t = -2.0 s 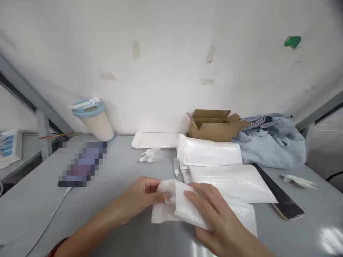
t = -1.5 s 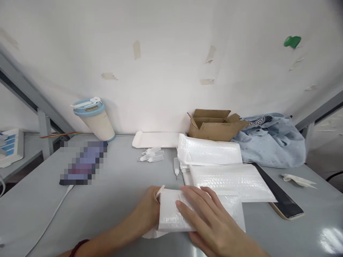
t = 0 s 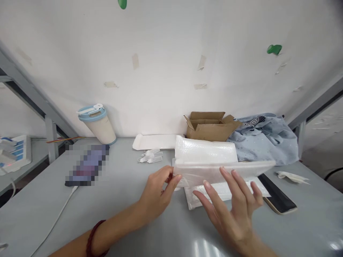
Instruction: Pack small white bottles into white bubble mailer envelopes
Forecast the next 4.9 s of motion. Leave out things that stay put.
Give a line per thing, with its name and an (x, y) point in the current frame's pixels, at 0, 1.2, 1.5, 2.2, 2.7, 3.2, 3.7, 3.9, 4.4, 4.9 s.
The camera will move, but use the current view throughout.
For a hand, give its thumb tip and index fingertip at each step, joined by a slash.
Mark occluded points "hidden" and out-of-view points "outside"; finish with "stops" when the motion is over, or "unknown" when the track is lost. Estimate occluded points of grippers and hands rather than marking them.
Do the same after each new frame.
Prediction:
white bubble mailer: (156, 141) (156, 141) (152, 138) (134, 123) (212, 156) (206, 171) (206, 197) stops
right hand: (203, 189)/(203, 182) (199, 186)/(202, 173) (200, 185)/(202, 173) (193, 192)/(198, 171) (207, 194)/(196, 191) (204, 207)/(199, 197) (192, 207)/(188, 177) (198, 204)/(187, 180) (195, 200)/(184, 184) (202, 197)/(189, 184)

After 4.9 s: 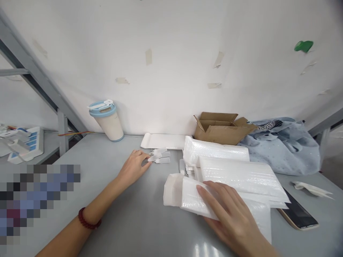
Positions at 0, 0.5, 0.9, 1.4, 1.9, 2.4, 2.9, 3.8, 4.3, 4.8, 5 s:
white bubble mailer: (217, 202) (216, 204) (218, 205) (222, 202) (222, 203) (216, 202) (211, 206) (209, 202) (206, 212) (210, 205) (214, 202)
small white bottle: (152, 158) (164, 180) hidden hidden hidden hidden hidden hidden hidden hidden hidden
small white bottle: (182, 167) (182, 167) (182, 167) (179, 168) (176, 168) (159, 156) (178, 191) hidden hidden hidden hidden
left hand: (153, 162)/(153, 162) (156, 180)/(158, 180) (178, 198)/(187, 209) (179, 188)/(183, 176) (167, 177)/(170, 182) (150, 157)/(150, 161) (179, 190)/(181, 192) (179, 188)/(182, 192) (181, 206)/(169, 201) unknown
right hand: (214, 205)/(200, 190) (207, 207)/(198, 186) (206, 207)/(197, 187) (211, 205)/(209, 184) (211, 204)/(208, 183) (207, 205)/(204, 184) (203, 206)/(198, 185) (209, 209)/(201, 188) (207, 215)/(195, 197) (200, 225)/(190, 204) (204, 221)/(193, 196)

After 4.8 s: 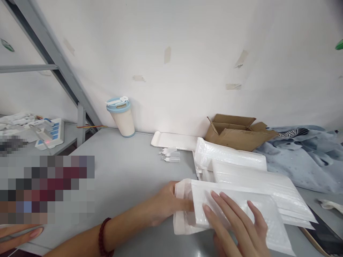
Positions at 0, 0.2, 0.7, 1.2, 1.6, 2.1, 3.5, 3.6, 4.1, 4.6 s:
white bubble mailer: (230, 213) (237, 211) (246, 197) (249, 201) (257, 178) (262, 184) stops
white bubble mailer: (175, 141) (175, 141) (175, 141) (175, 141) (175, 141) (178, 142) (247, 192) (242, 196) (231, 228) (236, 217)
right hand: (212, 232)/(204, 208) (218, 228)/(208, 200) (227, 212)/(208, 192) (236, 225)/(215, 207) (222, 200)/(242, 190) (217, 199)/(219, 179) (232, 204)/(226, 203) (231, 207)/(223, 204) (206, 232)/(197, 198) (216, 215)/(207, 200)

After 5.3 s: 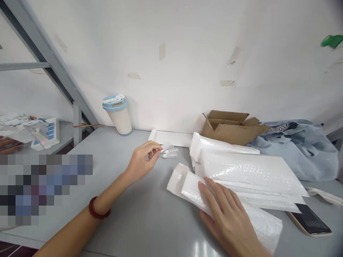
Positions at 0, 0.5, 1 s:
small white bottle: (165, 148) (179, 177) hidden
left hand: (159, 151)/(163, 152) (172, 178)/(173, 185) (164, 160)/(167, 161)

